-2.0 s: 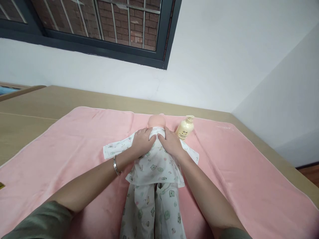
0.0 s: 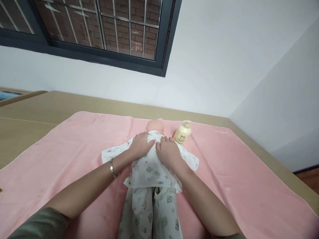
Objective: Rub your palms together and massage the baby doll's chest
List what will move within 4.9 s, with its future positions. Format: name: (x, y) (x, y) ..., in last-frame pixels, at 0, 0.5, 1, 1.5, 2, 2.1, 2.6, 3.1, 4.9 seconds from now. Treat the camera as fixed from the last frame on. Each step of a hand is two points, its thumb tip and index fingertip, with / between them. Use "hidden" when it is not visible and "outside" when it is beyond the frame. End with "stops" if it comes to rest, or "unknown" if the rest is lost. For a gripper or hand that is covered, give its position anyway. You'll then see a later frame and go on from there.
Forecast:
left hand: (153, 138)/(150, 137) (154, 142)/(152, 136) (150, 139)/(151, 135) (147, 139)/(151, 135) (148, 139)/(151, 135) (148, 140)/(151, 135) (163, 112)/(171, 116) (167, 113)/(177, 117) (177, 189)/(174, 137)
right hand: (158, 141)/(161, 138) (159, 137)/(163, 137) (160, 137)/(162, 134) (156, 141)/(156, 131) (156, 141)/(154, 134) (157, 141)/(154, 134) (194, 126)/(192, 114) (184, 127)/(181, 121) (176, 168)/(178, 127)

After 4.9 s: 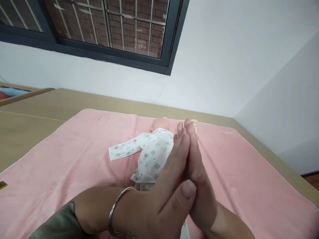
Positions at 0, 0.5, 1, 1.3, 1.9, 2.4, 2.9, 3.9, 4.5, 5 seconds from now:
left hand: (193, 186)/(187, 135) (173, 208)/(164, 146) (220, 238)/(217, 162) (168, 138)/(169, 125) (154, 132)/(157, 130) (153, 132)/(158, 132) (155, 135)/(157, 131) (158, 137)/(157, 137) (159, 140)/(159, 136) (160, 143)/(158, 134)

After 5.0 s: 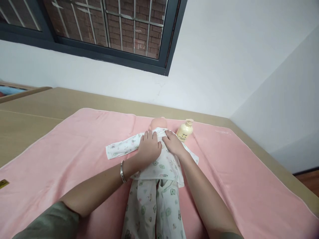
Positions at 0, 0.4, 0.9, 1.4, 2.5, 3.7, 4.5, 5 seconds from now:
baby doll in white patterned pajamas: (157, 165) (155, 165) (156, 165) (156, 165) (156, 165) (156, 165) (156, 163) (156, 158)
left hand: (158, 141)/(155, 133) (151, 133)/(151, 135) (154, 136)/(153, 135) (153, 131)/(149, 131) (156, 133)/(152, 135) (156, 138)/(153, 136) (156, 135)/(152, 135) (156, 131)/(153, 131)
right hand: (164, 135)/(162, 134) (158, 142)/(160, 134) (160, 135)/(166, 130) (162, 132)/(167, 126) (160, 137)/(163, 135) (161, 134)/(163, 137) (160, 133)/(161, 136) (160, 130)/(162, 133)

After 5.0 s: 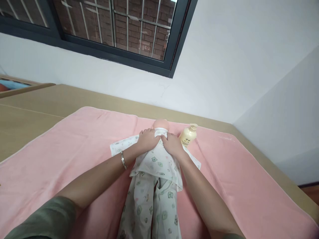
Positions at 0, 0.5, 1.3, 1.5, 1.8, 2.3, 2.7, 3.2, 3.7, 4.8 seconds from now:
left hand: (158, 135)/(155, 134) (157, 132)/(155, 131) (158, 137)/(155, 132) (157, 134)/(155, 134) (157, 133)/(154, 134) (156, 134)/(154, 134) (155, 133)/(154, 132) (153, 132)/(154, 131) (152, 133)/(154, 131) (176, 116)/(182, 121)
right hand: (162, 134)/(164, 136) (161, 131)/(164, 133) (162, 132)/(164, 134) (162, 133)/(164, 134) (162, 134)/(163, 135) (161, 135)/(163, 136) (162, 132)/(165, 134) (163, 132)/(165, 128) (158, 135)/(160, 127) (200, 129)/(193, 119)

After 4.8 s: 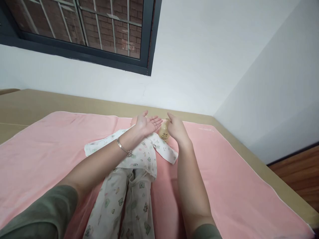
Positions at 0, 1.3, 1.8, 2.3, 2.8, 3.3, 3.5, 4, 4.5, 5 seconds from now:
left hand: (149, 111)/(158, 115) (110, 124)/(129, 112) outside/(114, 139) (119, 197)/(135, 141) (124, 122)/(130, 123) (125, 124)/(131, 124) (129, 129)/(134, 128) (130, 131)/(132, 127) stops
right hand: (171, 121)/(166, 112) (86, 167)/(99, 121) unknown

